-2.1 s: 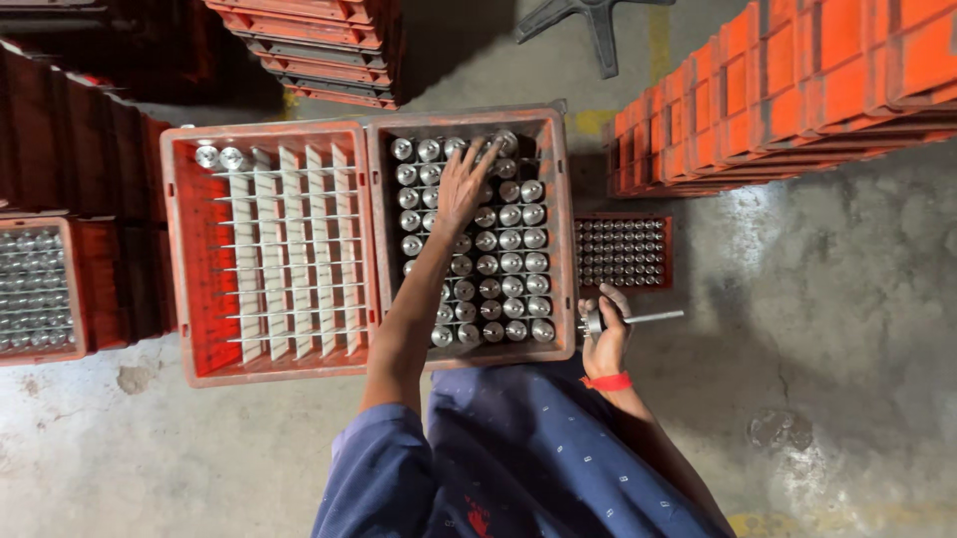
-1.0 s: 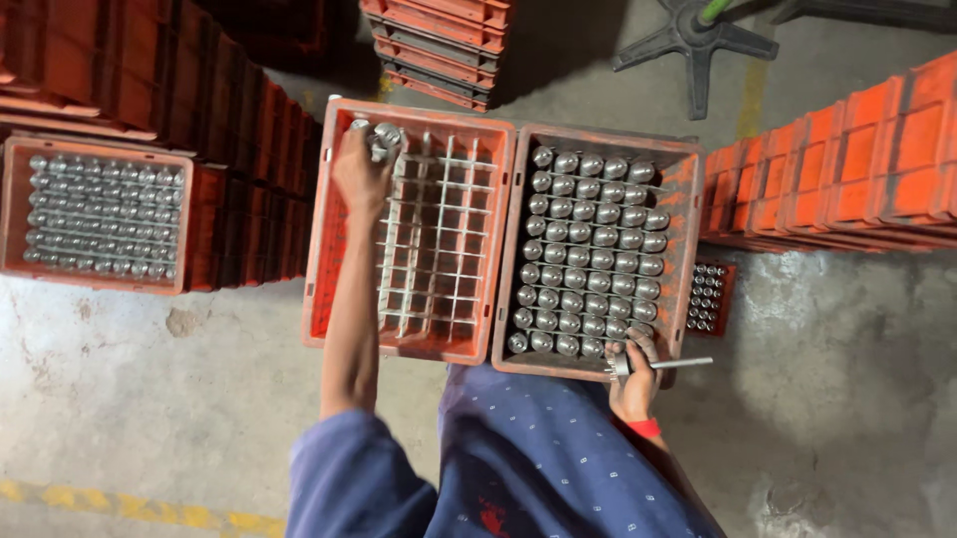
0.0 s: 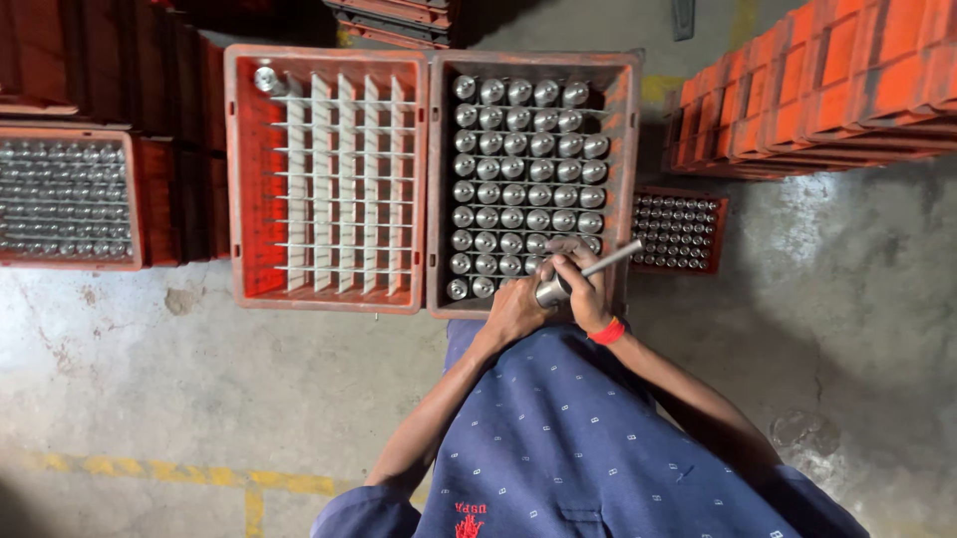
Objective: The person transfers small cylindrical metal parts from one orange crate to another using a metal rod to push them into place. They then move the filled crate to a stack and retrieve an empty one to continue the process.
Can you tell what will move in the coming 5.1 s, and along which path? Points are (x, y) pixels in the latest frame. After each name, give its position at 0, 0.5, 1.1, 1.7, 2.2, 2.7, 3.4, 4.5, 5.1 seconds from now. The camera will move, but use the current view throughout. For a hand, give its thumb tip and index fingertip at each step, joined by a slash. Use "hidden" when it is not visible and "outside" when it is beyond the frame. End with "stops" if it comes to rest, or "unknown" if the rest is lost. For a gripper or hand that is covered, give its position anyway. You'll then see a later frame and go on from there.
metal rod tool with pronged head: (589, 269) (698, 273) (670, 292) (632, 320) (585, 265) (588, 289) (685, 321) (544, 350) (593, 319)
worn brownish-orange crate of metal parts: (531, 185) (531, 185) (531, 185) (531, 185) (531, 185) (531, 185) (531, 185) (531, 183) (543, 219)
small steel cylinder: (574, 93) (574, 93) (574, 93) (574, 93) (574, 93) (574, 93) hidden (572, 93) (555, 124)
small steel cylinder: (549, 293) (575, 137) (598, 122) (598, 122) (598, 122) (598, 122) (598, 122) (597, 119) (586, 134)
small steel cylinder: (268, 79) (268, 79) (268, 79) (267, 80) (469, 261) (544, 313) (586, 109) (599, 91) (581, 114)
left hand: (554, 309)/(546, 283) (554, 147)/(568, 116) (377, 116)/(317, 76) (291, 73)/(258, 49) (493, 267)/(478, 242) (557, 329)/(539, 315) (567, 126)/(593, 72) (481, 320)/(480, 279) (532, 333)/(541, 312)
right hand: (557, 259)/(549, 250) (686, 243)/(689, 232) (653, 268)/(655, 255) (619, 294)/(621, 281) (556, 250)/(552, 235) (550, 275)/(541, 265) (672, 294)/(677, 282) (530, 325)/(515, 331) (563, 297)/(556, 305)

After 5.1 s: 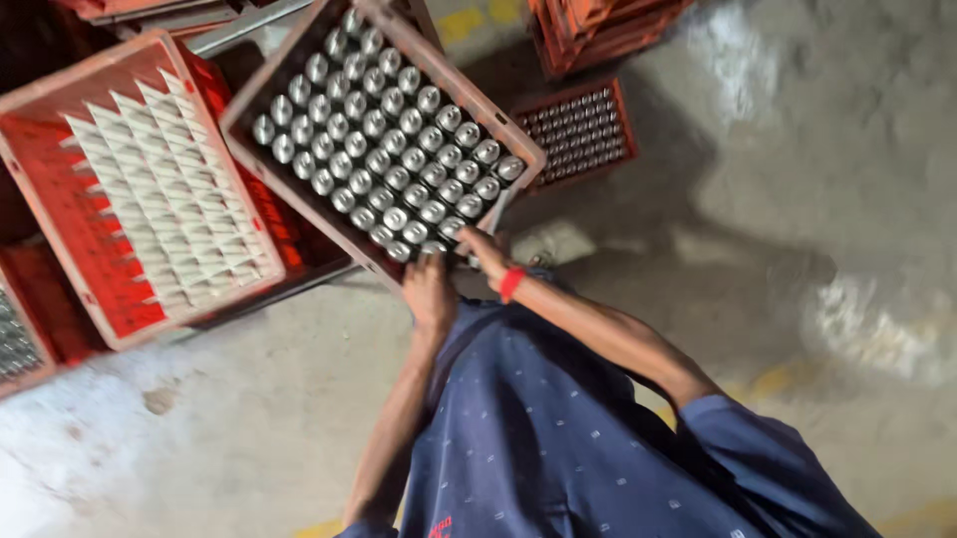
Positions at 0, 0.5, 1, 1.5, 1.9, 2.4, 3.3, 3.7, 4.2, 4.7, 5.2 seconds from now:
metal rod tool with pronged head: (487, 227) (564, 129) (581, 154) (674, 163) hidden hidden (638, 94) (642, 135) (647, 169) (479, 155) (297, 170)
worn brownish-orange crate of metal parts: (383, 146) (453, 190) (461, 208) (550, 245) (648, 179) (610, 137) (577, 120) stops
orange crate with white dividers: (142, 187) (142, 187) (142, 187) (142, 187) (142, 187) (142, 187) (142, 187) (142, 187) (142, 187) (142, 187) (181, 195)
small steel cylinder: (336, 45) (350, 193) (359, 218) (458, 266) (568, 193) (554, 131) (529, 112) hidden hidden hidden hidden
small steel cylinder: (371, 40) (360, 161) (368, 186) (462, 239) (574, 168) (564, 115) (538, 98) hidden hidden hidden hidden
small steel cylinder: (353, 22) (335, 172) (340, 208) (442, 279) (559, 208) (551, 131) (524, 113) hidden hidden hidden hidden
left hand: (443, 269)/(442, 245) (357, 218)/(307, 236) (360, 257)/(367, 270) (470, 327)/(470, 336) (584, 237)/(570, 249) (560, 146)/(539, 158) (536, 129)/(512, 136) (573, 160)/(559, 161) (534, 321)/(539, 316) (438, 323)/(439, 316) (235, 338)/(227, 343)
right hand: (448, 218)/(448, 230) (546, 160)/(575, 161) (567, 181)/(578, 178) (662, 192)/(660, 186) (722, 147)/(717, 148) (654, 124)/(657, 117) (614, 85)/(642, 90) (599, 112)/(608, 138) (600, 157)/(617, 188) (438, 151)/(448, 185) (273, 201)/(291, 193)

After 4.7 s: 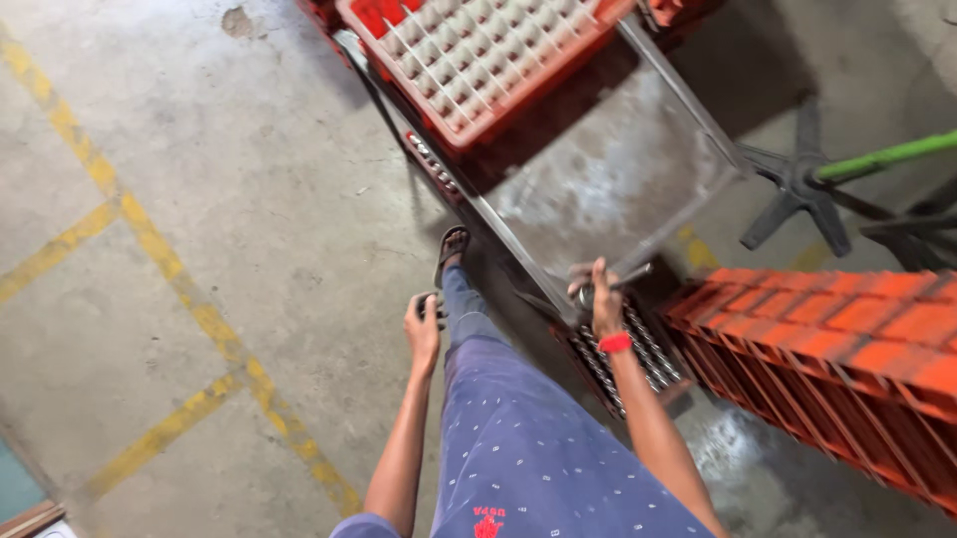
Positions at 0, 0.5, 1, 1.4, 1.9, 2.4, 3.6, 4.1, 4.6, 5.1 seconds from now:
metal rod tool with pronged head: (607, 285) (542, 126) (632, 290) (614, 266) (592, 237) (445, 215) outside outside outside hidden
orange crate with white dividers: (478, 52) (493, 26) (614, 161) (633, 189) (630, 201) stops
left hand: (431, 288)/(436, 287) (368, 105)/(358, 97) (502, 183)/(496, 162) (516, 195)/(501, 160) (358, 181)/(346, 179) (299, 276)/(282, 283) (236, 125)/(240, 144) (187, 84)/(195, 102) outside outside
right hand: (601, 249)/(568, 263) (508, 110)/(517, 124) (615, 256)/(615, 260) (646, 276)/(640, 286) (612, 211)/(585, 211) (446, 185)/(424, 200) outside outside outside (331, 17)/(327, 35)

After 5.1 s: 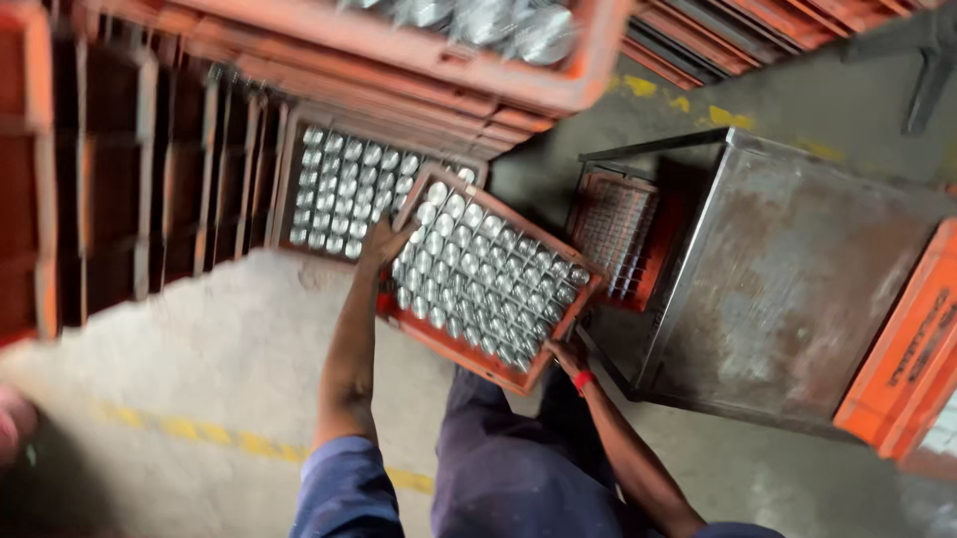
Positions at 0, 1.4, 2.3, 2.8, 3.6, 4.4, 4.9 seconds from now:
metal rod tool with pronged head: hidden (718, 461) (726, 424) outside outside outside outside
orange crate with white dividers: (915, 359) (915, 359) (915, 359) (915, 359) (945, 317) (943, 321) (955, 327)
orange crate of shiny metal parts: (486, 279) (696, 329) (795, 295) (795, 295) (759, 276) stops
small steel cylinder: (579, 276) (809, 411) (844, 421) (844, 421) (790, 391) (771, 390) (756, 383)
small steel cylinder: (561, 269) (794, 387) (849, 395) (849, 395) (805, 373) (800, 376) (788, 373)
small steel cylinder: (544, 260) (783, 365) (857, 372) (857, 372) (813, 350) (808, 353) (797, 352)
small steel cylinder: (526, 248) (781, 344) (871, 352) (871, 352) (827, 330) (819, 330) (809, 329)
left hand: (438, 213)/(401, 203) (740, 214)/(663, 197) (914, 271)/(953, 214) (639, 318)/(589, 302) (667, 304)/(617, 308) (651, 304)/(612, 300) (641, 303)/(598, 308)
right hand: (524, 318)/(524, 328) (699, 430)/(703, 406) (735, 385)/(702, 386) outside/(956, 366) outside outside outside

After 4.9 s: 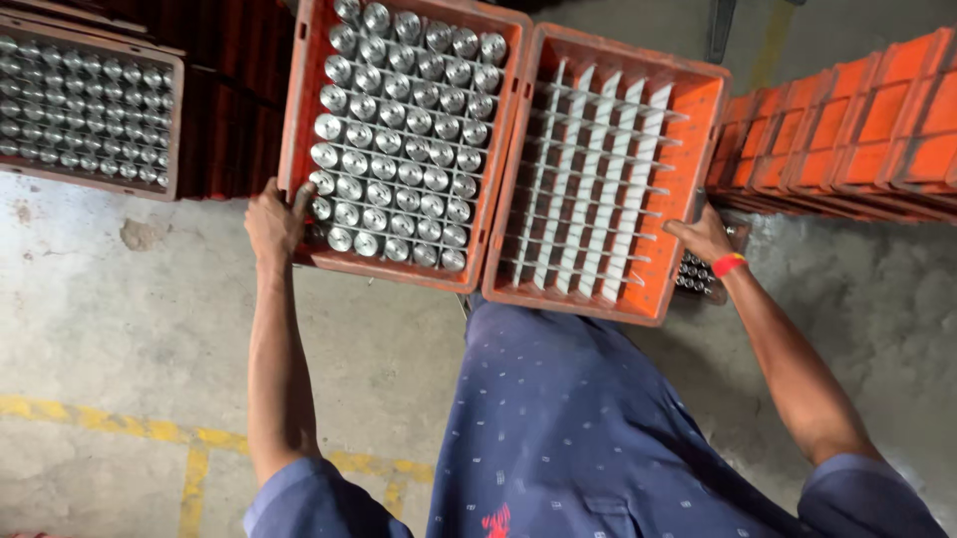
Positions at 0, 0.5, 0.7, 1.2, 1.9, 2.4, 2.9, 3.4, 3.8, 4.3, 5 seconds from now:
metal rod tool with pronged head: (695, 212) (693, 209) (689, 209) (682, 204) (682, 267) (577, 308) (586, 309) (624, 276) (637, 291) (608, 290) (638, 271)
small steel cylinder: (453, 259) (455, 258) (453, 256) (446, 252) (447, 252) (465, 241) (455, 234) (571, 301) (600, 322) (567, 312) (514, 273)
left hand: (317, 179)/(286, 190) (314, 174)/(292, 185) (314, 176)/(285, 186) (310, 174)/(263, 169) (423, 246)/(422, 227) (450, 266)/(465, 260) (475, 259)/(468, 228) (573, 314)/(563, 290) (596, 341)/(587, 319) (555, 335)/(549, 316) (495, 290)/(509, 273)
right hand: (654, 214)/(664, 189) (653, 214)/(662, 193) (650, 214)/(658, 191) (642, 205)/(654, 185) (713, 235)/(682, 243) (569, 292)/(543, 297) (564, 290)/(556, 284) (595, 255)/(594, 239) (603, 281)/(598, 266) (574, 272)/(568, 260) (614, 252)/(615, 242)

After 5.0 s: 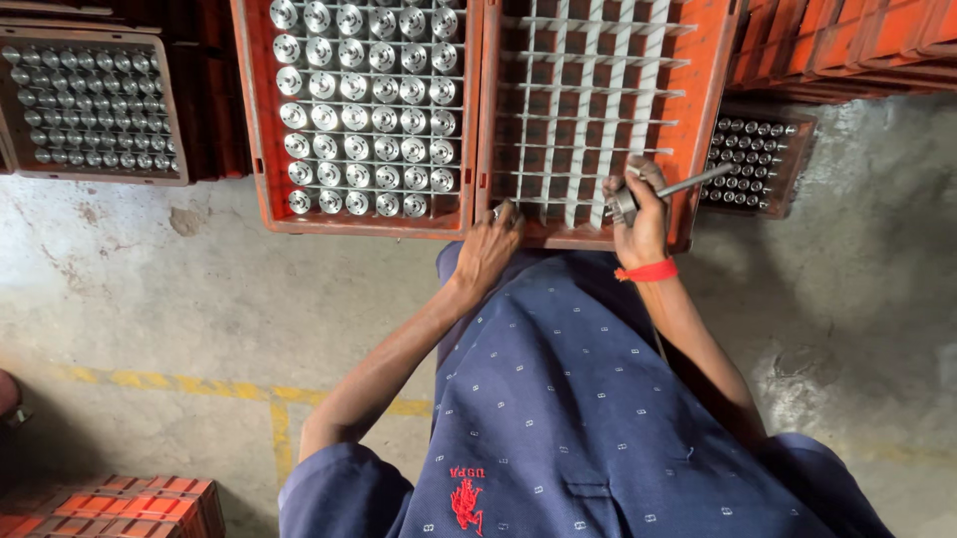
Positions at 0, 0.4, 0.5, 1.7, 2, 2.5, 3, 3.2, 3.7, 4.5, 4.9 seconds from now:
metal rod tool with pronged head: (661, 193) (669, 211) (657, 208) (640, 183) (666, 197) (651, 213) (622, 183) (618, 173) (668, 157) (673, 189) (668, 179)
small steel cylinder: (443, 179) (441, 177) (442, 175) (527, 218) (502, 192) (510, 184) stops
small steel cylinder: (443, 151) (443, 151) (443, 151) (443, 151) (443, 151) (441, 152) (518, 198) (565, 212) (534, 186) (516, 155) (516, 155)
small steel cylinder: (443, 123) (443, 123) (443, 123) (443, 123) (443, 123) (443, 123) (443, 123) (443, 123) (443, 123) (443, 123) (466, 147)
left hand: (506, 233)/(519, 214) (429, 196)/(427, 163) (442, 187)/(434, 158) (537, 239)/(514, 202) (488, 223)/(502, 187) (451, 164)/(426, 141) (534, 209)/(522, 179) (577, 229)/(567, 200) (543, 203)/(522, 161) (495, 149)/(484, 135) (502, 149)/(490, 138)
right hand: (632, 174)/(632, 162) (661, 181)/(639, 197) (640, 188)/(618, 201) (604, 163)/(603, 153) (636, 179)/(636, 168) (621, 199)/(620, 190) (587, 170)/(589, 157) (587, 154)/(587, 146) (636, 134)/(634, 125) (641, 169)/(638, 162) (637, 157)/(635, 148)

